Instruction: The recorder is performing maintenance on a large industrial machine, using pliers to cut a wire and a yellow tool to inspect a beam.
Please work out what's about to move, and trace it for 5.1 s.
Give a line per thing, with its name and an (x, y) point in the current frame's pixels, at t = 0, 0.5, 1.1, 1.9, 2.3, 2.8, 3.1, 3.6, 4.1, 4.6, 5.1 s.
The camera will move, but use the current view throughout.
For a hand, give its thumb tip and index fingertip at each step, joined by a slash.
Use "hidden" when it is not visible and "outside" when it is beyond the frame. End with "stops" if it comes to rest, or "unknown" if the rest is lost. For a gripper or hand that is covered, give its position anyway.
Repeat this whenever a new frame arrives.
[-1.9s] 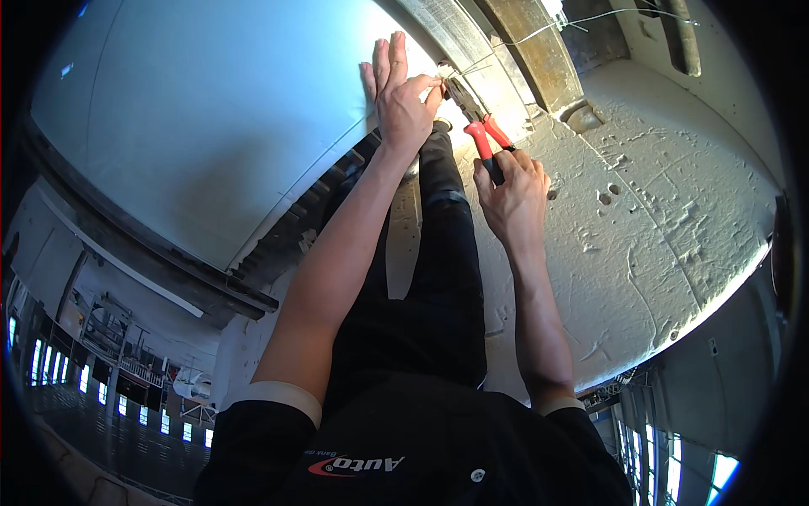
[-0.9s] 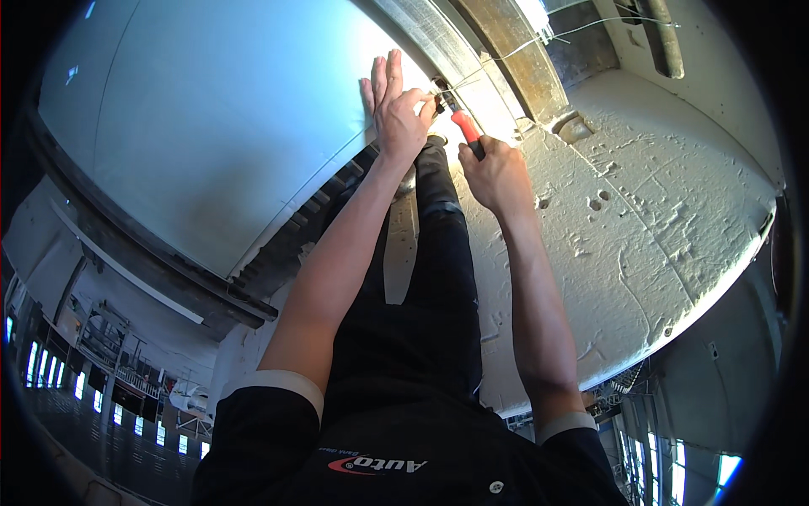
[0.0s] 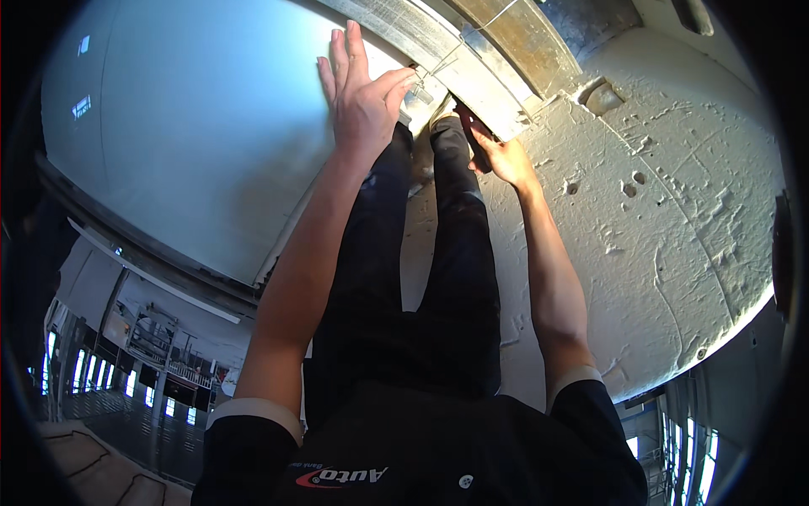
red-handled pliers: (471, 130) (455, 115) (464, 113) hidden hidden hidden hidden hidden (472, 107) (466, 122) (470, 138)
left hand: (408, 85)/(414, 73) (415, 77)/(413, 67) (404, 85)/(420, 71) (416, 116)/(424, 98) (413, 108)/(422, 93) (416, 106)/(418, 93) (431, 105)/(425, 98) (427, 98)/(421, 102) (428, 97)/(420, 103) (422, 96)/(421, 89) (430, 92)/(426, 90)
right hand: (471, 136)/(469, 143) (459, 134)/(461, 121) (479, 140)/(478, 120) (525, 124)/(519, 109) (520, 129)/(513, 116) (546, 137)/(539, 126) (544, 133)/(536, 123) (565, 147)/(556, 138) (541, 156)/(532, 146) (454, 134)/(451, 132) (458, 152)/(469, 170)

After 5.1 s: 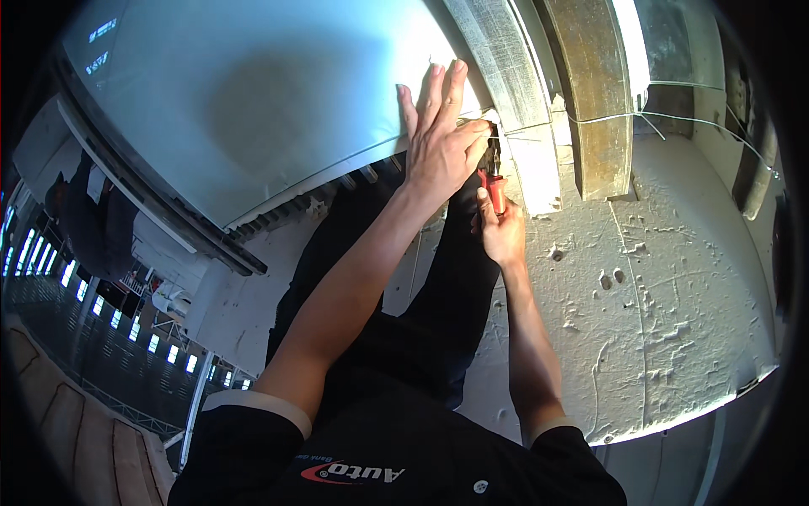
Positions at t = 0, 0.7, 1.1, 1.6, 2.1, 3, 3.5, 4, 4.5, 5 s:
red-handled pliers: (494, 183) (518, 216) (507, 190) (493, 172) (501, 167) (501, 201) (500, 195) (506, 192) (508, 202) (510, 199)
right hand: (479, 193)/(480, 211) (499, 233)/(502, 241) (498, 205)/(501, 201) (488, 197)/(486, 179) (499, 185)/(500, 165) (485, 228)/(487, 250) (495, 217)/(489, 238) (489, 220)/(495, 244) (492, 226)/(496, 233) (497, 225)/(504, 231)

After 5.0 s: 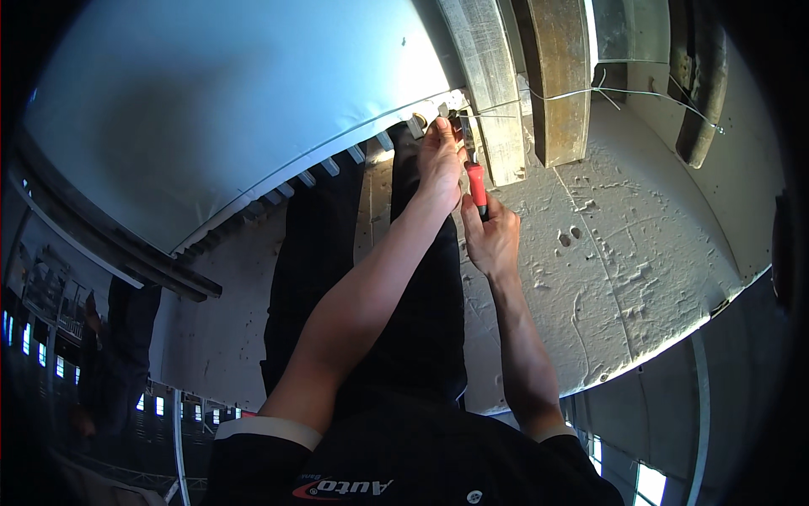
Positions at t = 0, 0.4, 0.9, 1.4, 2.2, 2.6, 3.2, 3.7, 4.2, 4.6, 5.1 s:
red-handled pliers: (474, 173) (478, 152) (478, 169) (480, 159) (484, 148) (481, 163) (462, 158) (460, 144) (434, 146) (603, 284) (680, 364)
left hand: (439, 114)/(454, 124) (447, 122)/(460, 119) (441, 117)/(451, 119) (447, 115)/(453, 120) (417, 123)/(427, 133) (230, 196)/(249, 190) (232, 271)/(244, 260) (257, 286)/(265, 277) (268, 284)/(273, 271) (273, 237)/(281, 244) (299, 67)/(316, 66)
right hand: (466, 199)/(472, 204) (476, 190)/(493, 202) (469, 201)/(475, 209) (473, 189)/(483, 197) (446, 116)/(461, 135) (478, 196)/(498, 203) (446, 198)/(462, 187) (444, 168)/(456, 164) (430, 173)/(443, 171) (590, 309)/(572, 301) (673, 365)/(664, 362)

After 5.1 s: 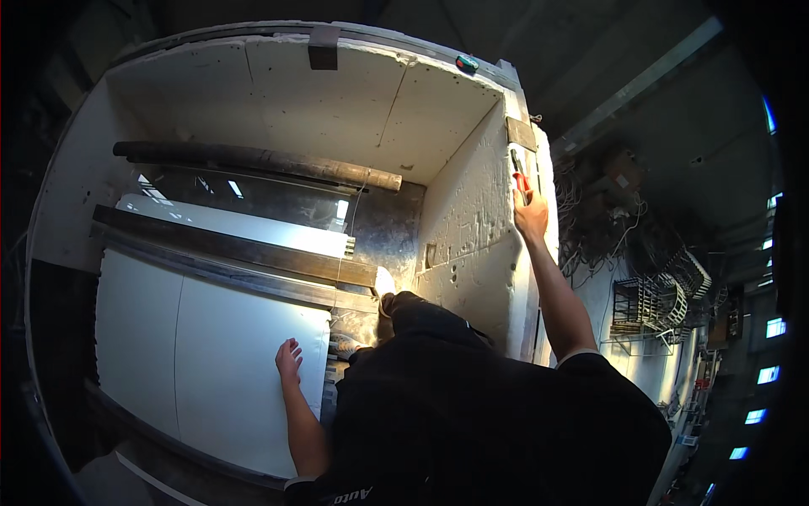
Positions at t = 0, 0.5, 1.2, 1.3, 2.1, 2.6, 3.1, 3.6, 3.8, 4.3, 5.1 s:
red-handled pliers: (521, 181) (543, 202) hidden hidden hidden hidden hidden hidden hidden hidden hidden
left hand: (286, 341)/(293, 340) (327, 330)/(333, 331) (333, 372)/(348, 370) (355, 390)/(366, 386) (355, 326)/(362, 324) (342, 331)/(343, 321) (342, 330)/(344, 323) (342, 336)/(345, 331) (342, 336)/(345, 332) (343, 339)/(346, 334) (345, 338)/(356, 343)
right hand: (516, 192)/(524, 199) (538, 201)/(552, 201) (368, 196)/(373, 173) (367, 196)/(370, 172) (368, 188)/(368, 177) (365, 189)/(365, 171) (364, 186)/(359, 169) (365, 185)/(356, 167) (363, 185)/(354, 170) (369, 190)/(370, 166) (366, 188)/(373, 173)

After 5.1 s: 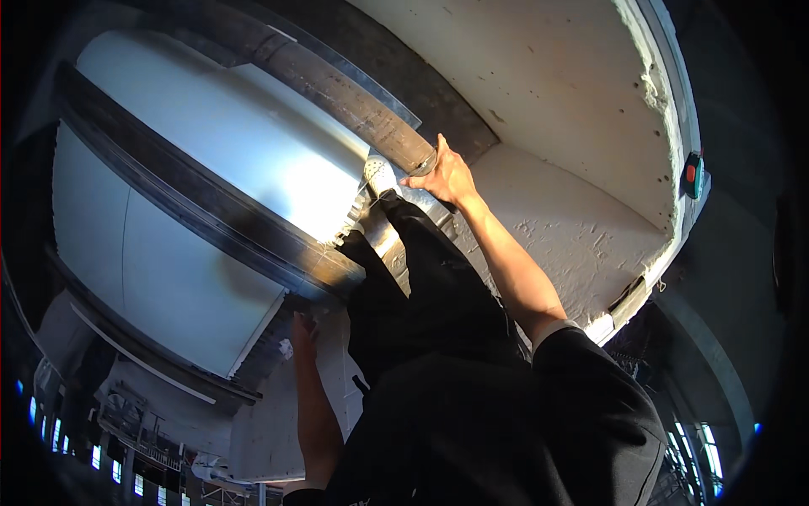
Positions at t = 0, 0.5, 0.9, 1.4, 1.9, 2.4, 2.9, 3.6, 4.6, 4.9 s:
teal tape measure with yellow blade: (693, 176) (693, 176) (693, 176) (693, 176) (693, 176) (693, 176) (693, 176) hidden (502, 206) (489, 205)
left hand: (295, 313)/(305, 312) (284, 344)/(292, 345) (286, 343)/(294, 338) (298, 355)/(306, 350) (273, 339)/(280, 333) (270, 315)/(277, 310) (290, 346)/(295, 339) (307, 317)/(317, 311) (471, 200)/(466, 204) (452, 216)/(442, 212)
right hand: (408, 180)/(437, 144) (405, 180)/(426, 145) (403, 182)/(423, 138) (400, 175)/(423, 127) (493, 161)/(509, 142) (725, 184)/(720, 169) (395, 175)/(418, 134) (706, 138)/(704, 133) (527, 234)/(495, 161) (506, 224)/(474, 188)

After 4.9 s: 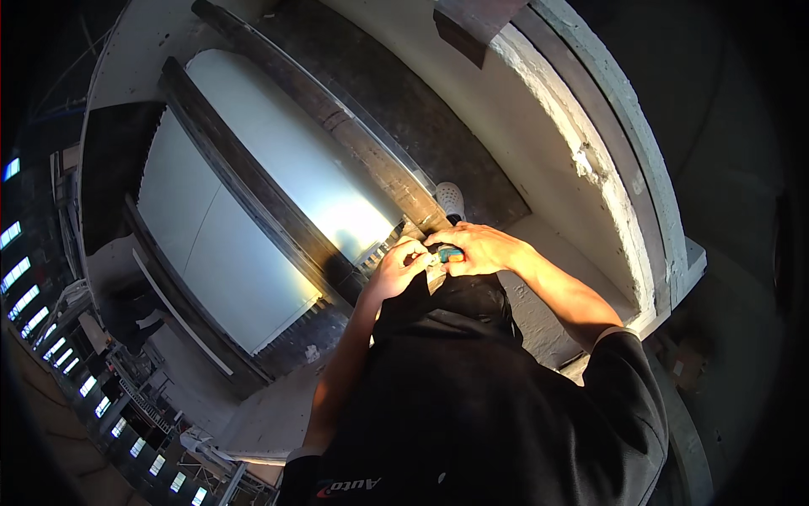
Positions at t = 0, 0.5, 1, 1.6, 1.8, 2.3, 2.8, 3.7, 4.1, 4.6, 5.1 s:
teal tape measure with yellow blade: (449, 256) (490, 177) (479, 167) (431, 200) (420, 257) (455, 175) (478, 162) (469, 158) (516, 227) (543, 227) (533, 203)
left hand: (426, 259)/(423, 256) (363, 290)/(366, 291) (362, 318)/(368, 319) (377, 299)/(376, 296) (403, 265)/(400, 265) (363, 283)/(370, 284) (377, 317)/(382, 319) (376, 306)/(380, 307) (444, 234)/(438, 233) (458, 224)/(434, 230) (397, 271)/(399, 273)
right hand: (446, 267)/(430, 240) (477, 179)/(479, 179) (472, 171)/(474, 168) (430, 207)/(429, 202) (415, 266)/(412, 260) (443, 175)/(445, 171) (474, 165)/(476, 162) (462, 166)/(467, 161) (496, 205)/(494, 215) (513, 214)/(510, 212) (497, 194)/(500, 201)

